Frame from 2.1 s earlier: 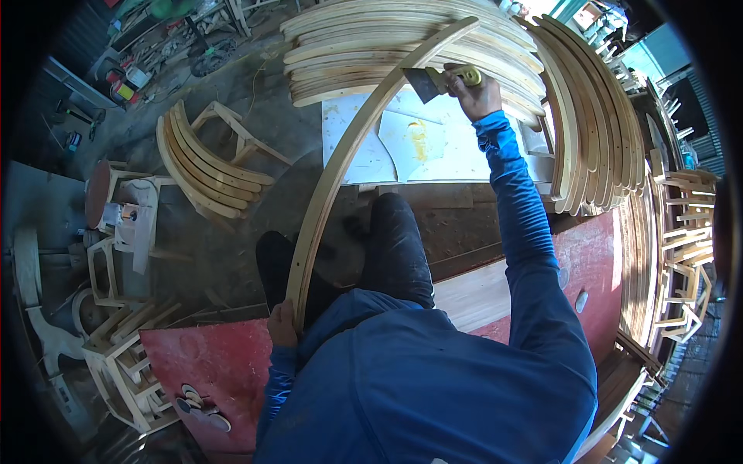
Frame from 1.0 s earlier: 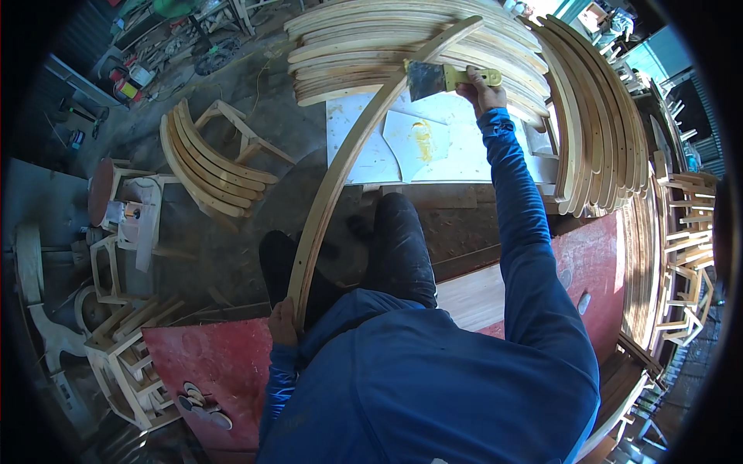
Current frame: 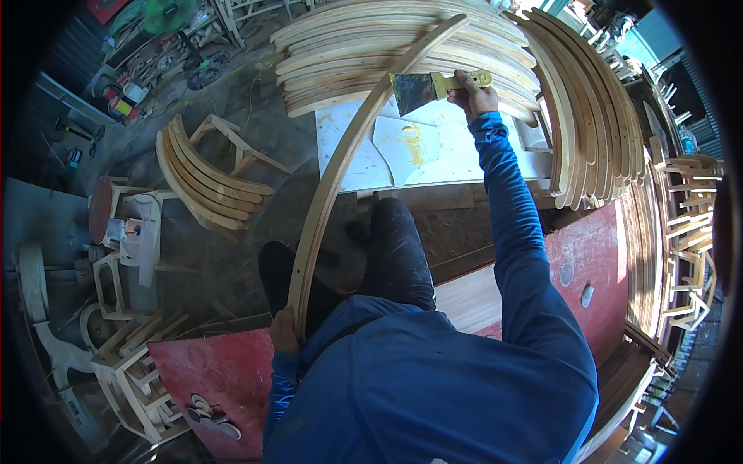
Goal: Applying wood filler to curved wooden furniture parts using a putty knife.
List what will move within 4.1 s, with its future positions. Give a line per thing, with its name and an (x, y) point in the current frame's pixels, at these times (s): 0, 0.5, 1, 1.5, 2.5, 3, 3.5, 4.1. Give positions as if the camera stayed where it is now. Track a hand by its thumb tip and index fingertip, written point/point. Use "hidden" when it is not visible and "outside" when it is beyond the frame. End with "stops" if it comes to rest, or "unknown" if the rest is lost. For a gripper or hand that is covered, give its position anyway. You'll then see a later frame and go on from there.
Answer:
putty knife with yellow handle: (437, 86) (410, 121) (416, 176) (416, 184) (411, 199) (384, 195) (375, 206) (378, 188)
curved wooden rail: (341, 160) (334, 172) (344, 188) (353, 188) (337, 194) stops
left hand: (284, 306)/(294, 316) (283, 307)/(292, 312) (282, 302)/(301, 311) (284, 303)/(305, 312) (290, 298)/(319, 295) (295, 295)/(323, 291) stops
right hand: (459, 74)/(457, 76) (432, 98)/(426, 101) (434, 177)/(435, 168) (427, 194)/(429, 181) (430, 213)/(432, 198) (394, 209)/(394, 195) (393, 239)/(377, 223) (394, 219)/(381, 198)

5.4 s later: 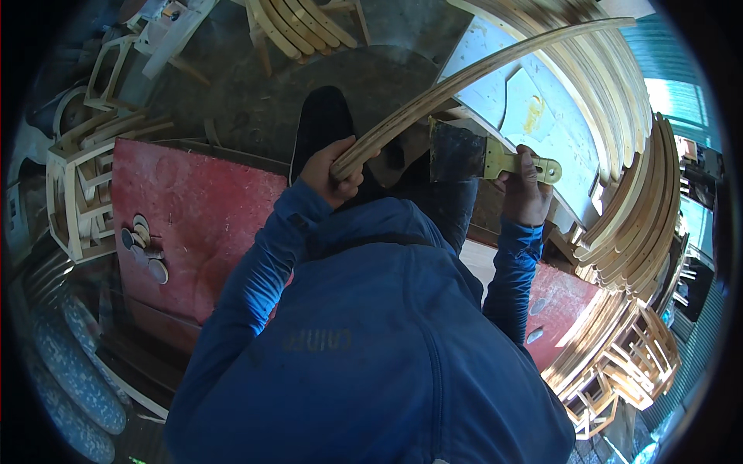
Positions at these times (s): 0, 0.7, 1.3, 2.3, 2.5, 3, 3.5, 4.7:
putty knife with yellow handle: (490, 159) (504, 155) (509, 157) (528, 153) (561, 126) (554, 95) (559, 138) (585, 127)
curved wooden rail: (462, 79) (463, 82) (483, 81) (470, 67) stops
left hand: (348, 138)/(375, 153) (350, 139)/(376, 156) (363, 151)/(376, 171) (296, 202)/(298, 198) (297, 202)/(298, 198) (295, 199)/(295, 197) (295, 197)/(295, 197) (290, 205)/(289, 203)
right hand: (525, 156)/(518, 150) (540, 154)/(534, 149) (542, 160)/(535, 157) (552, 168)/(546, 164) (563, 142)/(568, 134) (544, 114)/(555, 104) (554, 153)/(563, 147) (578, 142)/(587, 137)

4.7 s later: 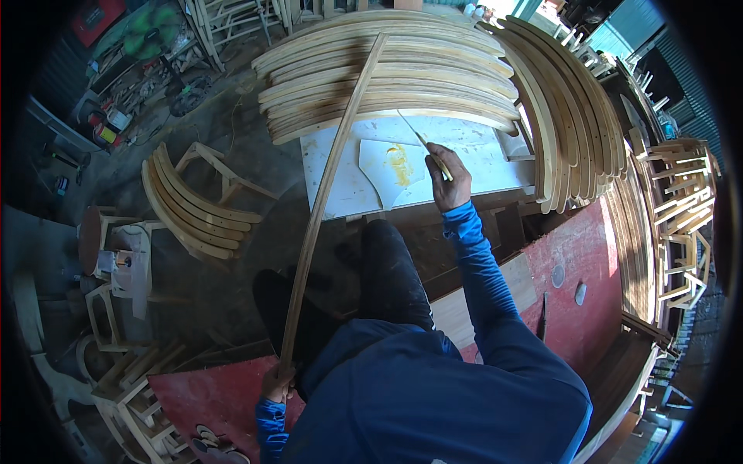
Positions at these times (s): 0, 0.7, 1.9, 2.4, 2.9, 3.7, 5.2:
putty knife with yellow handle: (424, 143) (391, 84) (396, 81) (411, 64) (399, 72) (396, 63) (385, 79)
curved wooden rail: (329, 175) (330, 194) (328, 187) (327, 184) (327, 188) (329, 184) (326, 194)
left hand: (291, 370)/(291, 368) (291, 385)/(288, 381) (296, 380)/(293, 379) stops
right hand: (431, 160)/(432, 148) (395, 112)/(378, 96) (401, 94)/(392, 82) (436, 66)/(430, 68) (423, 77)/(417, 75) (402, 78)/(391, 65) (391, 98)/(379, 83)

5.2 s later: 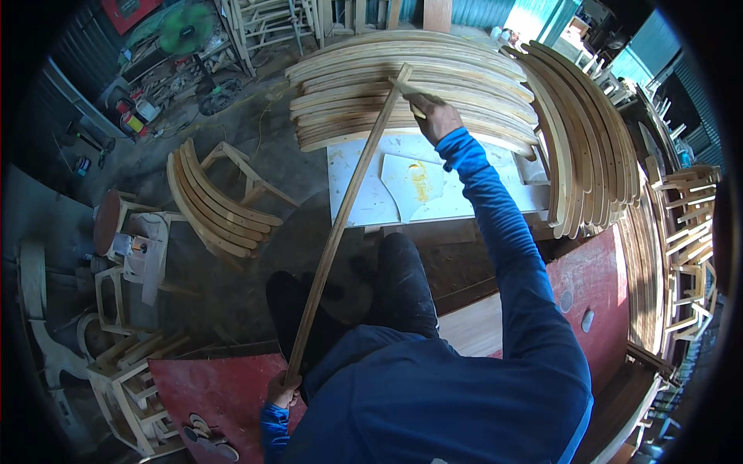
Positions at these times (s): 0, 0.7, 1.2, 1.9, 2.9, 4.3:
putty knife with yellow handle: (411, 97) (396, 118) (379, 169) (412, 186) (503, 236) (529, 295)
curved wooden rail: (347, 203) (339, 205) (347, 209) (350, 216) (325, 236) (322, 214)
left hand: (300, 378)/(298, 376) (303, 378)/(299, 375) (300, 378)/(298, 375) (290, 382)/(292, 381) (286, 373)/(290, 371) (282, 371)/(283, 371)
right hand: (416, 117)/(406, 101) (405, 122)/(395, 113) (393, 179)/(379, 168) (413, 196)/(411, 184) (524, 250)/(520, 241) (543, 299)/(542, 300)

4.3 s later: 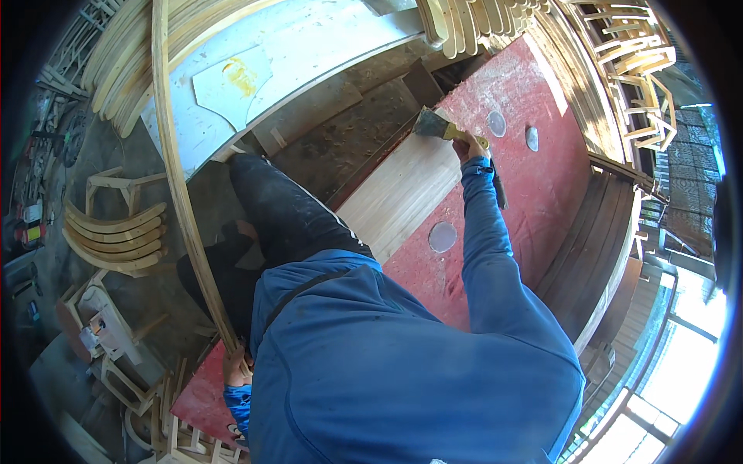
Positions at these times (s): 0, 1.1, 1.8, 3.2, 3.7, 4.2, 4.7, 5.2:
putty knife with yellow handle: (448, 131) (439, 104) (435, 137) (159, 173) (168, 179) (176, 188) stops
curved wooden rail: (175, 176) (166, 174) (154, 172) (108, 298) (97, 268) (110, 256) (112, 268) (110, 266)
left hand: (239, 347)/(242, 346) (237, 345)/(239, 351) (237, 360)/(236, 359) (179, 322)/(177, 318) (149, 258)/(150, 265) (159, 232)/(158, 255) (149, 246)/(151, 275) (153, 246)/(157, 270)
right hand: (467, 131)/(466, 132) (450, 109)/(451, 103) (436, 162)/(430, 147) (175, 164)/(170, 155) (176, 170)/(174, 164) (176, 182)/(181, 170) stops

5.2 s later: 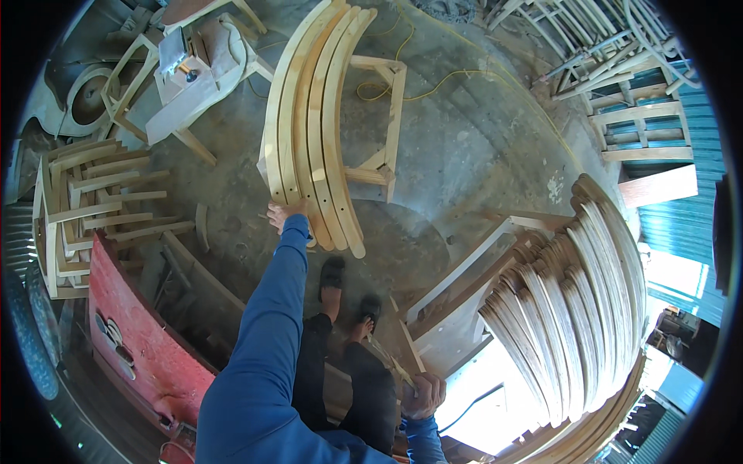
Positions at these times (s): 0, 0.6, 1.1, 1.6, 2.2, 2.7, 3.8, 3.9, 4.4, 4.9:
putty knife with yellow handle: (396, 367) (398, 343) (443, 442) outside outside outside (426, 461) (424, 463) (416, 462) (415, 461)
curved wooden rail: (273, 114) (282, 118) (279, 169) stops
curved wooden rail: hidden hidden hidden hidden (605, 356) (600, 352) (504, 431) (467, 418) (444, 403) (438, 417)
left hand: (304, 202)/(272, 203) (301, 228)/(300, 216) (410, 337)/(406, 319) (510, 329)/(534, 321) (593, 305)/(610, 293) (587, 342)/(601, 330) (431, 432)/(424, 420) (424, 415)/(423, 412) (403, 403)/(404, 410) (360, 422)/(366, 420)
right hand: (407, 380)/(417, 379) (405, 364)/(413, 362) (433, 456)/(436, 449) outside outside outside outside outside outside outside

